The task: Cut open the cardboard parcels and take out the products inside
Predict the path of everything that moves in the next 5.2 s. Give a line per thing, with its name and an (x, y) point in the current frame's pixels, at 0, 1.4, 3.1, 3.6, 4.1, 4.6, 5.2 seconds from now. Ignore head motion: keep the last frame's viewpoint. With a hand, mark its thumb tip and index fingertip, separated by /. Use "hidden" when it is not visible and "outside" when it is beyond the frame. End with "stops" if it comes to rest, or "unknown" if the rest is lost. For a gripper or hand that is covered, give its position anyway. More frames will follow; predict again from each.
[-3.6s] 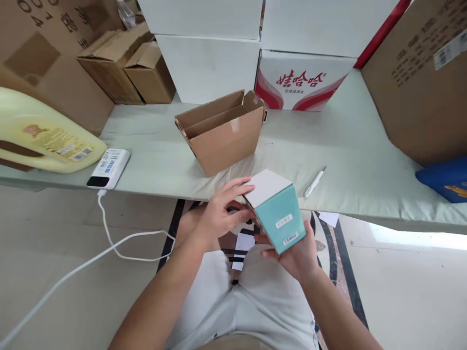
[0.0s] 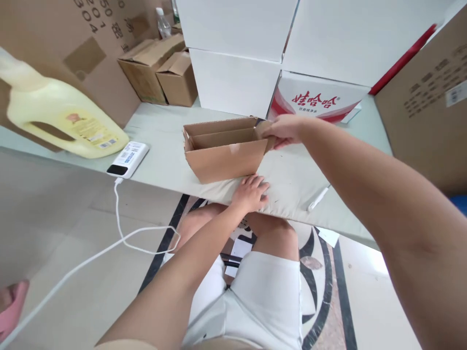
small brown cardboard parcel: (226, 151) (368, 111) stops
small brown cardboard parcel: (178, 79) (178, 79) (184, 78) (201, 126) (253, 165) (264, 171) (262, 177)
white utility knife: (318, 198) (318, 198) (318, 198) (318, 198) (323, 198) (350, 197) (348, 188)
left hand: (266, 196)/(268, 186) (265, 194)/(267, 184) (197, 90)/(175, 74) (208, 147)/(194, 131) (227, 164)/(229, 159) (265, 148)/(269, 143) (278, 171)/(270, 162)
right hand: (258, 135)/(263, 132) (358, 121)/(349, 128) (251, 195)/(254, 183) (254, 194)/(256, 184) (314, 204)/(316, 199) (350, 197)/(350, 182) (314, 176)/(311, 173)

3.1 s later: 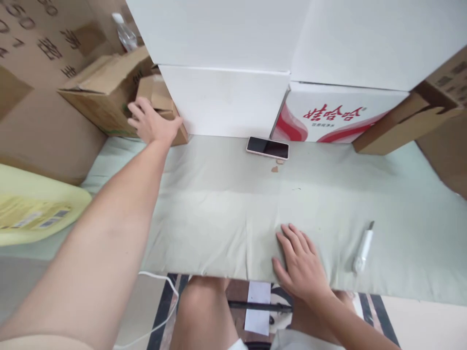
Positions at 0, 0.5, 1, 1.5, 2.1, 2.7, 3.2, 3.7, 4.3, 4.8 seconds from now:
small brown cardboard parcel: (162, 105) (196, 184) (286, 237) (310, 256) (302, 255) (303, 258) (304, 258) (307, 263) (338, 305) outside
white utility knife: (363, 248) (363, 248) (380, 253) outside hidden hidden hidden (410, 297) (416, 313) (416, 313)
left hand: (183, 117)/(149, 100) (209, 207)/(186, 189) (243, 236)/(246, 227) (310, 223)/(310, 205) (331, 248)/(307, 222) (332, 245)/(307, 219) (331, 247)/(309, 221) (318, 245)/(319, 218) (297, 309)/(304, 268) (287, 323)/(287, 312)
right hand: (276, 255)/(277, 234) (282, 256)/(280, 236) (369, 262)/(363, 248) outside (441, 303)/(419, 282) (396, 265)/(382, 260) (435, 260)/(418, 260) (380, 256)/(370, 233) (378, 255)/(370, 236) (402, 340)/(375, 332)

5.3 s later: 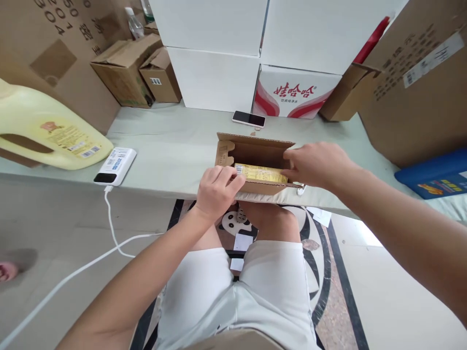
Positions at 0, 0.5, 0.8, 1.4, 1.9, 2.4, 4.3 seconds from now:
small brown cardboard parcel: (254, 165) (254, 165) (252, 163) (247, 151) (198, 114) stops
yellow snack box: (260, 174) (255, 172) (256, 167) (342, 106) (299, 214) (257, 203) (325, 106)
left hand: (233, 175)/(240, 181) (236, 176)/(241, 180) (234, 175)/(241, 179) (229, 157)/(231, 160) (251, 179)/(248, 153) (250, 206)/(244, 204) (236, 183)/(238, 166)
right hand: (282, 170)/(290, 166) (273, 169)/(270, 163) (270, 172)/(261, 164) (348, 147)/(379, 113) (307, 211)/(319, 192) (278, 220)/(275, 206) (335, 102)/(338, 99)

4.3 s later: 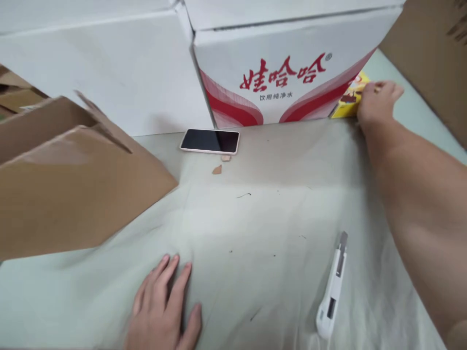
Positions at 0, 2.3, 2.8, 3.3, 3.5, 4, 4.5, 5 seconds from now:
small brown cardboard parcel: (77, 180) (464, 193) (414, 115) (394, 87) (387, 76) stops
small brown cardboard parcel: (37, 104) (37, 104) (37, 104) (37, 104) (37, 104) (37, 104) (34, 102) (26, 110)
yellow snack box: (351, 97) (379, 105) (379, 105) hidden hidden hidden hidden hidden
left hand: (188, 301)/(189, 266) (197, 306)/(194, 266) (196, 301)/(194, 265) (194, 299)/(193, 265) (197, 298)/(195, 264) (150, 269)/(156, 253) (36, 112)/outside (42, 124)/outside
right hand: (368, 86)/(372, 80) outside outside unknown

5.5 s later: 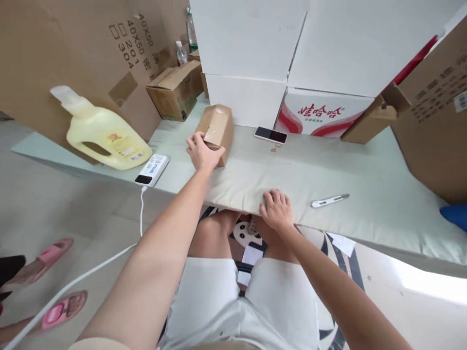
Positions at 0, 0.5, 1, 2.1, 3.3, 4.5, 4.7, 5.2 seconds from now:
small brown cardboard parcel: (215, 133) (274, 182) (274, 183) (276, 186) (258, 188) (254, 183) (254, 183) (248, 190)
white utility knife: (329, 201) (329, 201) (324, 200) (376, 180) (341, 197) stops
white Super Meal box: hidden hidden hidden hidden (261, 188) (251, 190) (251, 189) (268, 175)
left hand: (220, 151)/(207, 137) (257, 177)/(255, 167) (288, 174)/(281, 169) (290, 175)/(281, 171) (254, 184)/(251, 183) (237, 192)/(238, 196) (240, 192)/(240, 195) (244, 194)/(245, 190)
right hand: (262, 204)/(262, 196) (339, 208)/(333, 193) (330, 202)/(324, 198) (353, 175)/(368, 179) (277, 220)/(276, 221) (256, 201)/(274, 205) (253, 205)/(275, 201) (286, 204)/(298, 188)

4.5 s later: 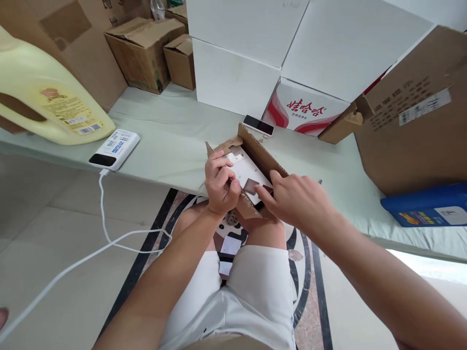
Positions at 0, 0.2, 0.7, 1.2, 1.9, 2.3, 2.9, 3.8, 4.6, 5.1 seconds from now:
small brown cardboard parcel: (248, 170) (247, 170) (241, 178) (229, 135) (198, 103) stops
white Super Meal box: (247, 177) (245, 176) (263, 161) (340, 198) (322, 204) (273, 300) (265, 308) (350, 117) hidden hidden
left hand: (233, 178)/(233, 182) (236, 178)/(235, 182) (239, 181)/(239, 176) (227, 140)/(221, 140) (236, 132)/(227, 112) unknown
right hand: (252, 188)/(268, 193) (246, 193)/(268, 189) (283, 192)/(293, 177) (346, 225)/(344, 221) (314, 236)/(323, 229) (283, 252)/(282, 252) (276, 307)/(276, 270) (319, 161)/(328, 135) unknown

